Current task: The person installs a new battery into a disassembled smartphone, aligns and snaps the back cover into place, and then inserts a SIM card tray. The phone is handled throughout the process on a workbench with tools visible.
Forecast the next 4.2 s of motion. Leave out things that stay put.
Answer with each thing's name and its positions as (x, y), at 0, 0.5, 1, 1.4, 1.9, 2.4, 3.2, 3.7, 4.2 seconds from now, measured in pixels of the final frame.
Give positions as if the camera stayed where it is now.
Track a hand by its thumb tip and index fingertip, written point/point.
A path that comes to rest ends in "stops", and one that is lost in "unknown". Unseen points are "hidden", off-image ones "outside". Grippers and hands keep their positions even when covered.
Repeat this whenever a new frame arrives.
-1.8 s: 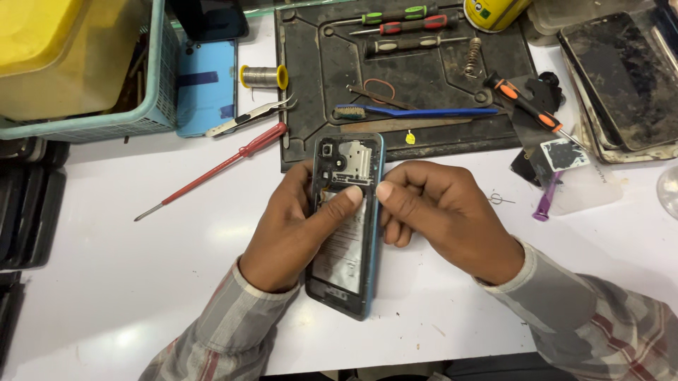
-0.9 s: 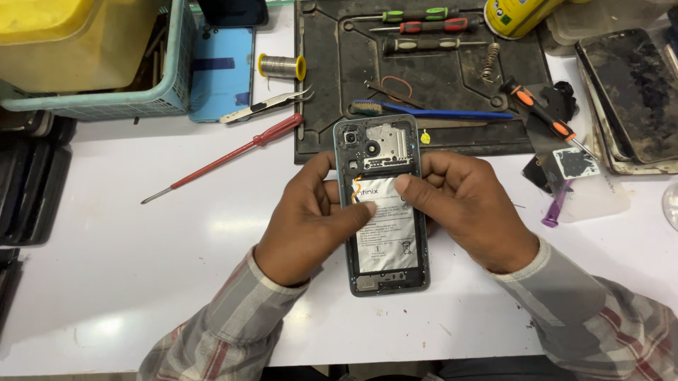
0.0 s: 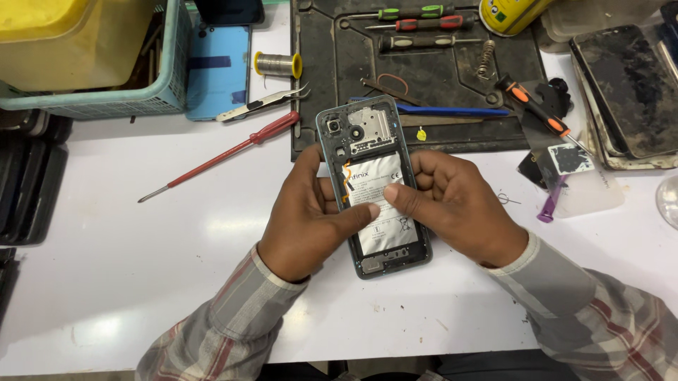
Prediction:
opened smartphone with exposed battery: (373, 188) (363, 175) (373, 188) (367, 185) (366, 218) (377, 218) stops
black motherboard cover piece: (552, 99) (552, 99) (552, 99) (552, 99) (552, 99) (552, 99) (552, 99) (531, 89) (553, 89)
left hand: (373, 207)/(353, 148) (364, 199)/(339, 141) (319, 152)/(330, 162) (312, 158)/(322, 163) (334, 178)/(320, 187) (326, 163)/(316, 170) (271, 126)/(276, 132) (272, 125)/(275, 131) (277, 126)/(277, 132)
right hand: (391, 192)/(386, 184) (387, 200)/(378, 183) (409, 189)/(412, 159) (391, 250)/(401, 149) (402, 264)/(388, 179) (402, 240)/(401, 174) (559, 99)/(541, 66) (564, 95)/(549, 76) (568, 111)/(551, 77)

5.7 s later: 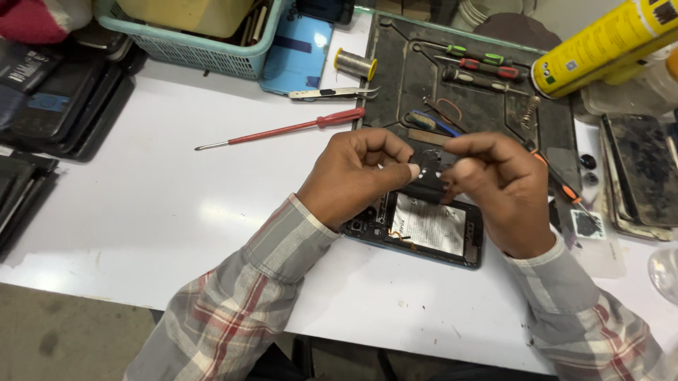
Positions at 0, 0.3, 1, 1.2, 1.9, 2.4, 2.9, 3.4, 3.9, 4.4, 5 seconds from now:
black motherboard cover piece: (429, 173) (439, 170) (374, 196) (342, 181) (337, 170) (338, 172) (338, 150) (322, 163) (328, 166) (331, 177) (332, 178)
left hand: (414, 173)/(409, 165) (417, 174)/(418, 169) (370, 166)/(383, 138) (363, 182)/(370, 155) (345, 200)/(355, 168) (341, 199)/(354, 170) (356, 178)/(354, 169) (365, 182)/(378, 147) (369, 177)/(371, 160) (366, 176)/(365, 154) (353, 188)/(360, 166)
right hand: (460, 164)/(451, 146) (478, 151)/(436, 163) (417, 184)/(411, 165) (399, 190)/(394, 162) (387, 197)/(387, 182) (384, 200)/(384, 185) (405, 183)/(409, 173) (393, 200)/(393, 176) (398, 190)/(394, 170) (394, 198)/(394, 191) (389, 192)/(387, 189)

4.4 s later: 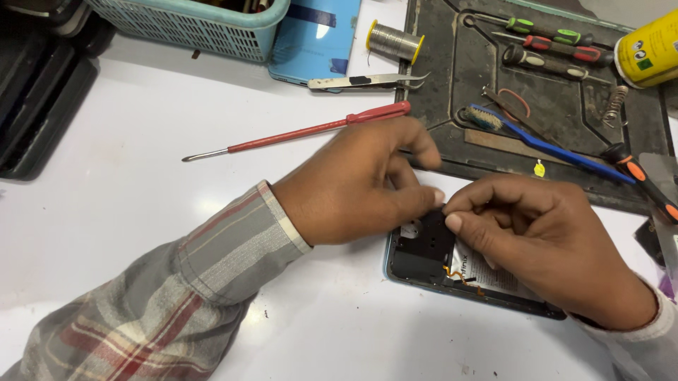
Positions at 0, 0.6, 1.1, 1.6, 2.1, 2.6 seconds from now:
black motherboard cover piece: (427, 242) (428, 241) (456, 191) (433, 217) (423, 226) (425, 230)
left hand: (430, 202)/(424, 168) (407, 218)/(414, 183) (427, 185)/(417, 183) (404, 219)/(382, 221) (400, 219)/(378, 209) (403, 221)/(380, 206)
right hand: (455, 225)/(453, 214) (452, 219)/(446, 212) (478, 209)/(470, 179) (464, 225)/(461, 203) (454, 237)/(448, 214) (450, 243)/(450, 224)

